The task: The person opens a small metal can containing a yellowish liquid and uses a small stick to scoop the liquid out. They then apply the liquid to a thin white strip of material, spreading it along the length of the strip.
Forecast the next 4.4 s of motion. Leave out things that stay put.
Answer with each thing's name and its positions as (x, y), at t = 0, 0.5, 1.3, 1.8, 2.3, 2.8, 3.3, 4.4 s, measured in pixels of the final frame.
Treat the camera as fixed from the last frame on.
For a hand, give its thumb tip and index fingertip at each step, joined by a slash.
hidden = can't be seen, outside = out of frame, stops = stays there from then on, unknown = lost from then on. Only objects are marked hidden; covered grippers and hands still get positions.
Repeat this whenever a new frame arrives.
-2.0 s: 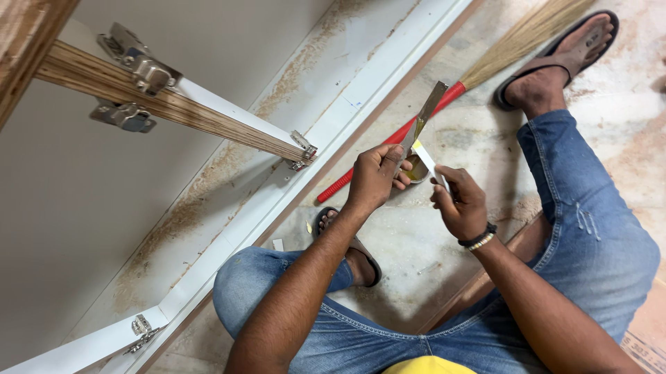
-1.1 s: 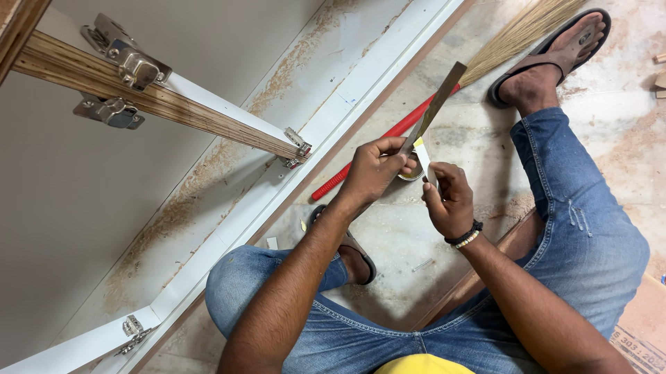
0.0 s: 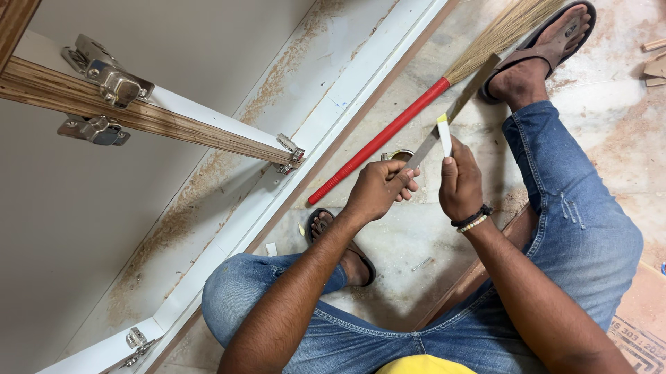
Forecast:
long thin edge-banding strip: (453, 112) (425, 103) (444, 119) (439, 120) (428, 116) (435, 126) (421, 106) (432, 114)
small flat white applicator stick: (445, 139) (463, 132) (475, 115) (445, 131) (453, 126) (454, 125) (424, 145) (426, 139)
left hand: (411, 171)/(416, 174) (392, 159)/(397, 161) (408, 170)/(411, 175) (408, 169)/(412, 172) (396, 165)/(399, 170) (408, 172)/(410, 176) (397, 158)/(402, 161) (403, 162)/(407, 167)
right hand: (449, 156)/(446, 135) (459, 156)/(466, 123) (478, 138)/(481, 119) (446, 153)/(449, 137) (455, 151)/(458, 136) (460, 147)/(458, 131) (425, 169)/(429, 152) (425, 165)/(429, 145)

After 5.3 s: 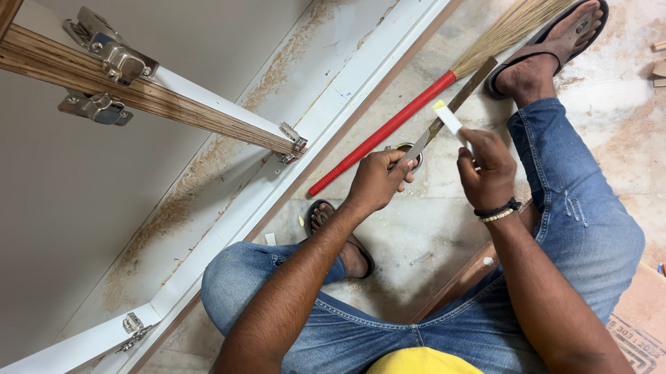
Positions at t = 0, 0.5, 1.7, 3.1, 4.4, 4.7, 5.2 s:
long thin edge-banding strip: (447, 112) (441, 105) (442, 101) (463, 109) (437, 83) (451, 86) (454, 96)
small flat white applicator stick: (455, 126) (456, 140) (450, 126) (438, 151) (429, 149) (470, 112) (456, 116)
left hand: (412, 161)/(413, 165) (407, 154)/(410, 159) (408, 154)/(413, 157) (416, 161)/(415, 157) (398, 147)/(398, 149) (402, 152)/(403, 155) (412, 162)/(412, 163)
right hand: (464, 149)/(464, 132) (464, 149)/(451, 153) (456, 152)/(454, 128) (429, 163)/(427, 160) (438, 171)/(435, 145) (471, 144)/(474, 115) (465, 145)/(462, 122)

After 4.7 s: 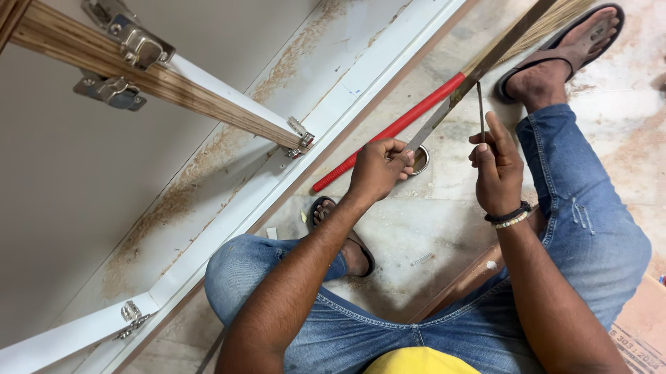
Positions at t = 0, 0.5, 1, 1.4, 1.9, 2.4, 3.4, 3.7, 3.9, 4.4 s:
long thin edge-banding strip: (464, 88) (467, 99) (458, 89) (442, 91) (457, 98) (435, 93) (460, 97) (454, 92) (443, 89) (471, 100)
small flat white applicator stick: (482, 115) (466, 119) (442, 136) (446, 135) (432, 136) (432, 154) (437, 139) (437, 146) (434, 150) (458, 130)
left hand: (411, 153)/(411, 155) (420, 162)/(421, 163) (414, 154)/(414, 156) (404, 148)/(404, 151) (415, 158)/(416, 158) (401, 150)/(408, 143) (421, 164)/(420, 155) (419, 165)/(421, 149) (408, 150)/(406, 141) (421, 159)/(419, 152)
right hand: (481, 147)/(485, 119) (474, 148)/(473, 125) (441, 163)/(447, 137) (451, 165)/(453, 141) (438, 164)/(441, 140) (439, 177)/(440, 156) (447, 166)/(445, 149) (438, 170)/(443, 152) (444, 171)/(445, 156) (462, 159)/(464, 141)

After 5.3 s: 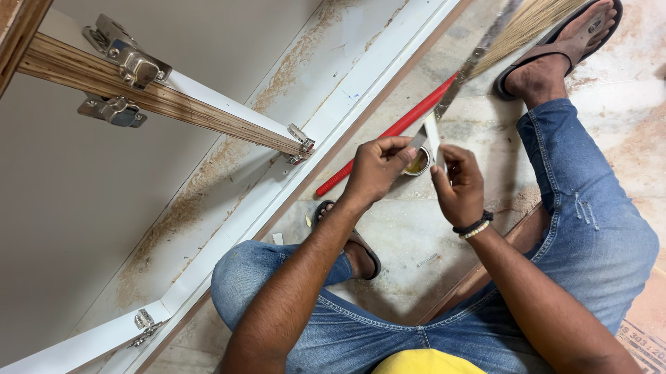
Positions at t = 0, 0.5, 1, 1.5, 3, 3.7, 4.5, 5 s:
long thin edge-banding strip: (454, 91) (466, 96) (466, 97) (448, 93) (445, 93) (437, 88) (471, 94) (480, 95)
small flat white applicator stick: (434, 141) (471, 138) (441, 156) (430, 134) (446, 125) (421, 146) (447, 165) (484, 148)
left hand: (413, 152)/(413, 145) (418, 157)/(417, 152) (420, 158)/(419, 155) (413, 152)/(414, 149) (404, 148)/(404, 144) (404, 147)/(406, 142) (424, 163)/(422, 159) (417, 162)/(421, 161)
right hand: (434, 166)/(443, 148) (468, 143)/(466, 137) (444, 151)/(442, 145) (432, 159)/(438, 140) (449, 155)/(451, 136) (420, 171)/(429, 152) (428, 166)/(426, 165) (476, 149)/(463, 131)

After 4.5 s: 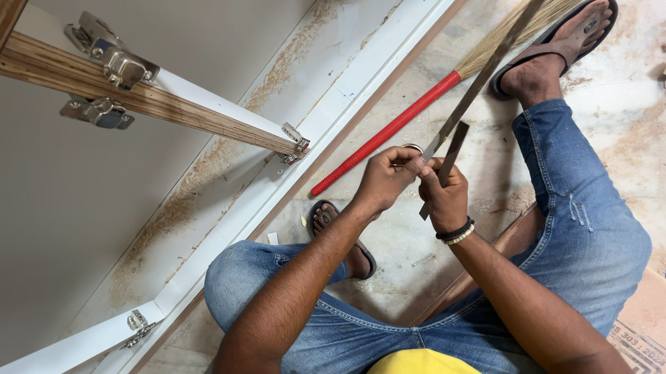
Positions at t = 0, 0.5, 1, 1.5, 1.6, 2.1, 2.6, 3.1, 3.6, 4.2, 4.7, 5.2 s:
long thin edge-banding strip: (470, 96) (479, 97) (492, 98) (474, 97) (444, 103) (406, 115) (414, 109) (418, 109) (418, 102) (416, 100) (410, 90) (435, 79)
small flat white applicator stick: (445, 167) (483, 151) (481, 136) (453, 158) (472, 160) (437, 167) (448, 177) (442, 167) (443, 176) (434, 170) (446, 175) (441, 124)
left hand: (423, 164)/(421, 160) (416, 163)/(419, 163) (420, 167)/(422, 168) (416, 157)/(417, 158) (407, 147)/(409, 148) (397, 129)/(399, 130) (402, 127)/(405, 128) (403, 132)/(407, 133) (400, 129)/(403, 131) (399, 130)/(399, 130) (390, 127)/(390, 130) (403, 133)/(402, 132)
right hand: (426, 167)/(425, 167) (475, 151)/(461, 133) (469, 138)/(466, 134) (447, 162)/(443, 157) (459, 166)/(454, 158) (444, 165)/(442, 159) (441, 179)/(444, 176) (449, 178)/(444, 170) (443, 173)/(434, 173) (439, 174)/(428, 177) (446, 170)/(432, 173) (447, 127)/(431, 113)

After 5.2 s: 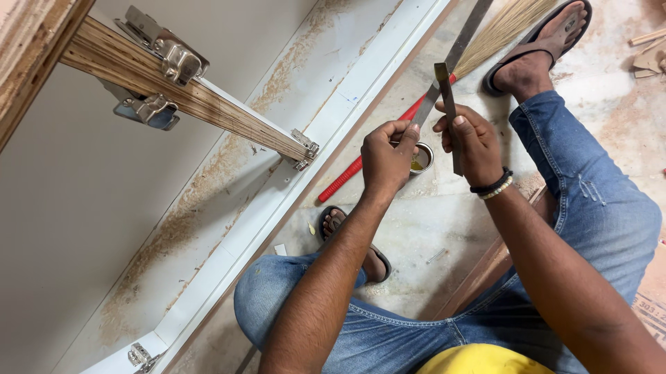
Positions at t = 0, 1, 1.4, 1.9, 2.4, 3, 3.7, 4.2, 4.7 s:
long thin edge-banding strip: (443, 74) (451, 73) (449, 75) (449, 80) (461, 75) (453, 73) (464, 74) (459, 73) (452, 73)
small flat white applicator stick: (451, 116) (452, 143) (450, 143) (465, 105) (471, 80) (449, 113) (479, 79) (446, 99) (437, 151)
left hand: (416, 126)/(413, 127) (418, 134)/(413, 125) (419, 132)/(418, 124) (423, 135)/(423, 128) (425, 135)/(424, 130) (422, 133)/(426, 123) (421, 140)/(420, 135) (420, 139)/(420, 135) (419, 144)/(419, 123)
right hand: (457, 118)/(439, 107) (461, 163)/(463, 140) (467, 161)/(471, 135) (472, 119)/(467, 102) (481, 107)/(476, 92) (448, 142)/(454, 123) (487, 107)/(484, 94) (459, 128)/(456, 112) (443, 176)/(447, 157)

